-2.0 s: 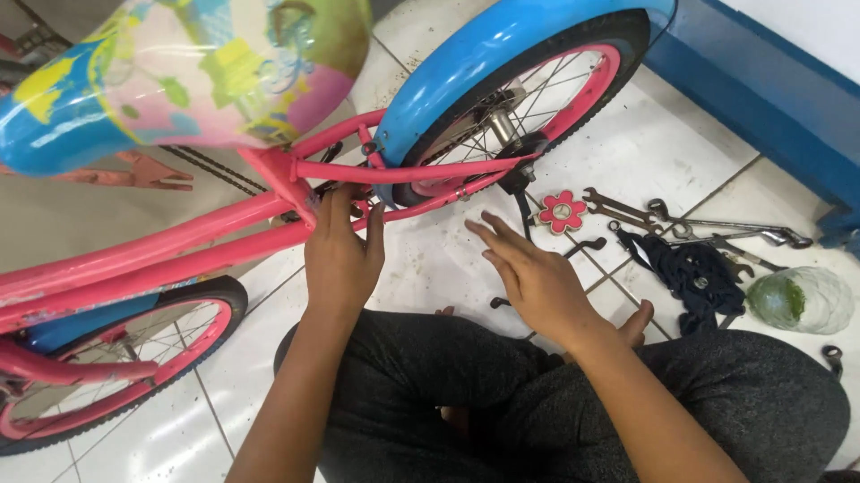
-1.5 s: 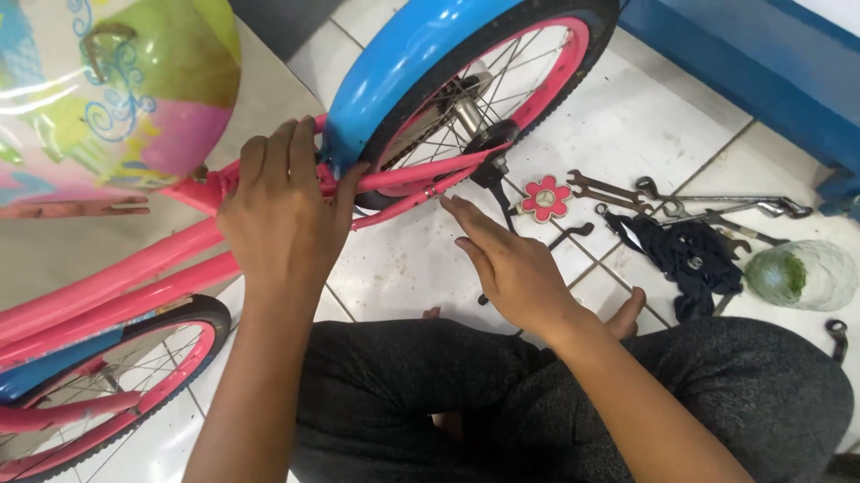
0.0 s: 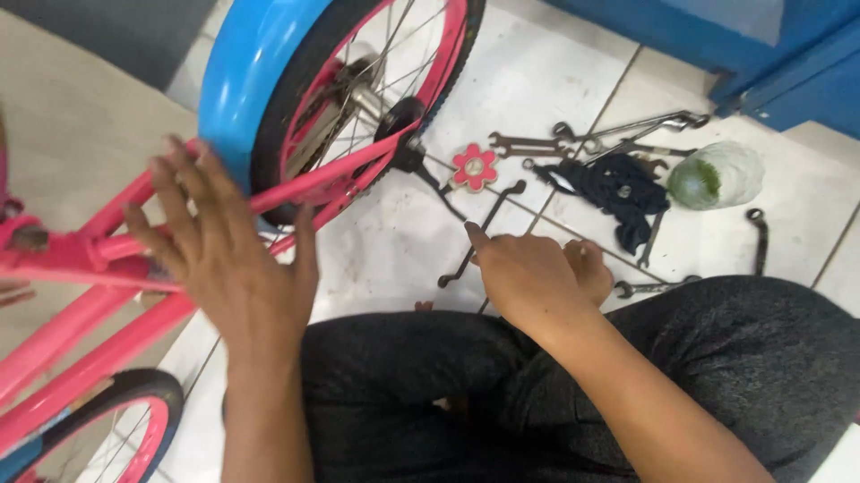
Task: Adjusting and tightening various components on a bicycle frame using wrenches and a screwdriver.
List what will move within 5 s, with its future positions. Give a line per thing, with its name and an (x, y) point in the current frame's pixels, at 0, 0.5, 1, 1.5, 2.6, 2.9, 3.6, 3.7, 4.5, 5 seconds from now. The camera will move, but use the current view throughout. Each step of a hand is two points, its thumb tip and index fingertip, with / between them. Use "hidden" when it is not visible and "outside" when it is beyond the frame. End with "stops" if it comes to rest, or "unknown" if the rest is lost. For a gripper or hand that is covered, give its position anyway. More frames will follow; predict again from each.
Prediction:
left hand: (306, 193)/(207, 143) (438, 251)/(449, 220) (446, 249)/(449, 230) (445, 235)/(447, 216) (473, 266)/(475, 252) (481, 258)/(478, 247) (474, 243)/(470, 220) (473, 241)/(467, 218) (458, 255)/(443, 261) (463, 256)/(448, 258)
right hand: (497, 270)/(481, 231) (493, 241)/(481, 198) (513, 233)/(513, 188) (499, 223)/(497, 176) (522, 240)/(521, 198) (529, 226)/(534, 187) (506, 235)/(498, 189) (511, 229)/(498, 184) (452, 207)/(431, 173) (525, 217)/(526, 174)

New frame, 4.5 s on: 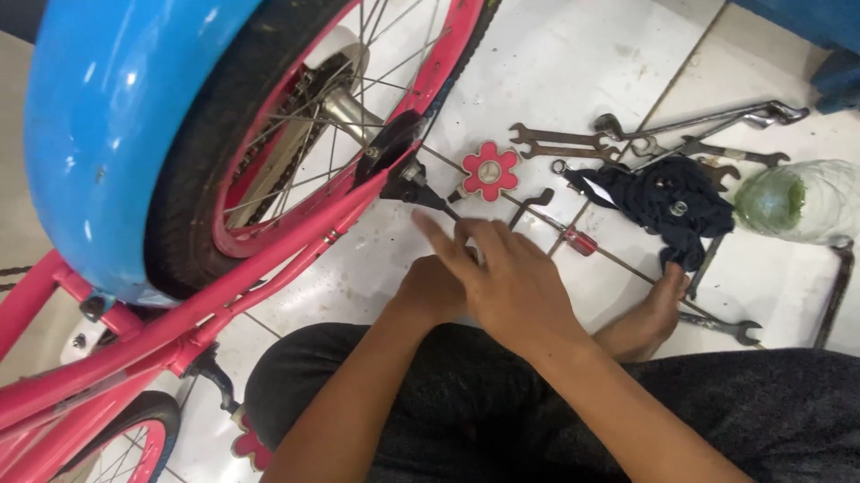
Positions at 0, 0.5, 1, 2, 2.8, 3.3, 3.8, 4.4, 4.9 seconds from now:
long dark offset ring wrench: (517, 217) (517, 217) (517, 217) (490, 221) (521, 198) (527, 200) (530, 171) (498, 194) (550, 165)
left hand: (480, 281)/(462, 283) (485, 289)/(468, 286) (475, 272)/(461, 268) (398, 236)/(389, 230) (412, 214)/(372, 185) (411, 215)/(374, 189) (417, 213)/(376, 193) (431, 236)/(399, 221) (416, 225)/(379, 219)
right hand: (469, 253)/(442, 209) (563, 237)/(567, 180) (594, 143)/(610, 118) (492, 210)/(478, 239) (464, 202)/(467, 194) (479, 203)/(479, 201) (479, 193)/(476, 180) (565, 156)/(554, 151) (558, 152)/(576, 127)

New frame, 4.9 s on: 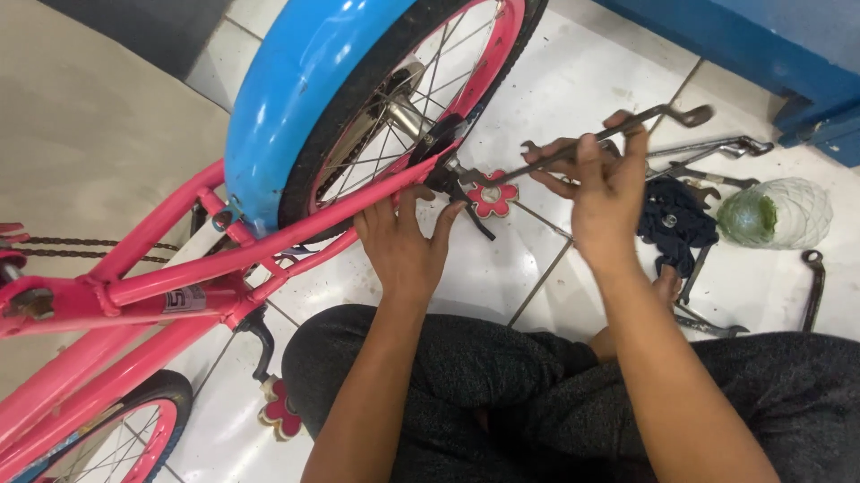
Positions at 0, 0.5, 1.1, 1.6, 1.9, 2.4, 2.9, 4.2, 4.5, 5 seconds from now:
long dark offset ring wrench: (580, 148) (575, 134) (535, 103) (536, 104) (535, 107) (542, 98) (537, 93) (554, 117) (556, 120) (543, 128)
left hand: (464, 202)/(435, 194) (464, 187)/(409, 164) (455, 172)/(412, 160) (455, 174)/(410, 161) (458, 175)/(412, 162) (460, 173)/(415, 156) (452, 173)/(407, 160) (458, 174)/(412, 154) (464, 168)/(419, 147) (466, 177)/(422, 159)
right hand: (587, 139)/(599, 124) (563, 136)/(579, 123) (518, 112)/(526, 93) (516, 106)/(515, 100) (522, 53)/(517, 111) (524, 56)/(541, 98) (524, 57)/(531, 104) (501, 144)/(540, 143) (505, 142)/(541, 143) (509, 129)/(540, 148)

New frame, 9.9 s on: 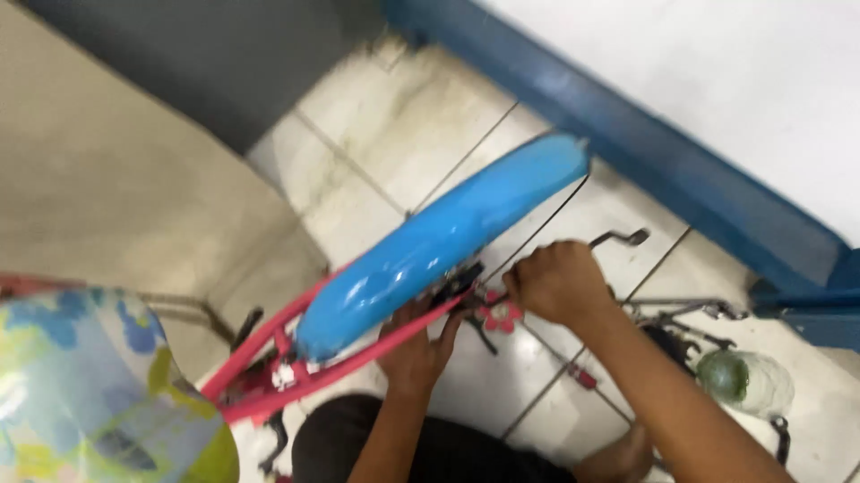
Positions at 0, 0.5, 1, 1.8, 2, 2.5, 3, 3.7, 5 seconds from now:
long dark offset ring wrench: (554, 266) (566, 253) (566, 253) (566, 253) (566, 253) (566, 253) (566, 253) (573, 243) (596, 355)
left hand: (470, 306)/(437, 289) (461, 313)/(430, 295) (480, 472)/(472, 413) outside outside/(460, 458) (514, 393)/(509, 351) (496, 365)/(488, 333) (444, 429)/(444, 396) (527, 371)/(541, 334)
right hand: (520, 269)/(541, 279) (514, 327)/(518, 294) (565, 452)/(540, 390) outside outside (593, 391)/(549, 349) (580, 326)/(542, 295) (498, 296)/(505, 280) (552, 354)/(584, 399)

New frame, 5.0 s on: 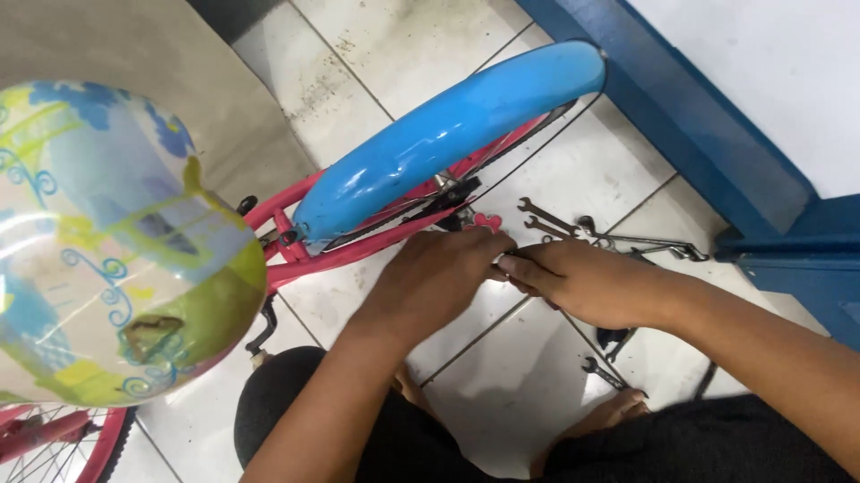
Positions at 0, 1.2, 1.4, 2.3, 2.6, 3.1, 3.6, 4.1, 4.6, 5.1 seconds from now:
long dark offset ring wrench: (551, 262) (673, 327) (677, 340) (662, 389) (629, 347) (618, 327) (603, 322) (561, 313) (586, 318) (670, 360)
short steel open-end wrench: (609, 377) (609, 377) (609, 377) (631, 349) (575, 324) (535, 310) stops
left hand: (485, 266)/(503, 237) (614, 326)/(616, 310) (584, 349)/(590, 331) (601, 341)/(604, 347) (536, 329)/(544, 328) (535, 293)/(541, 275) (529, 285)/(533, 274) (502, 310)/(505, 294) (515, 299)/(519, 278) (580, 307)/(592, 293)
right hand: (510, 255)/(534, 301) (670, 336)/(661, 320) (673, 336)/(671, 338) (651, 374)/(644, 375) (612, 343)/(608, 331) (592, 311)/(592, 305) (582, 313)/(577, 318) (536, 288)/(534, 295) (573, 280)/(562, 289) (670, 316)/(661, 320)

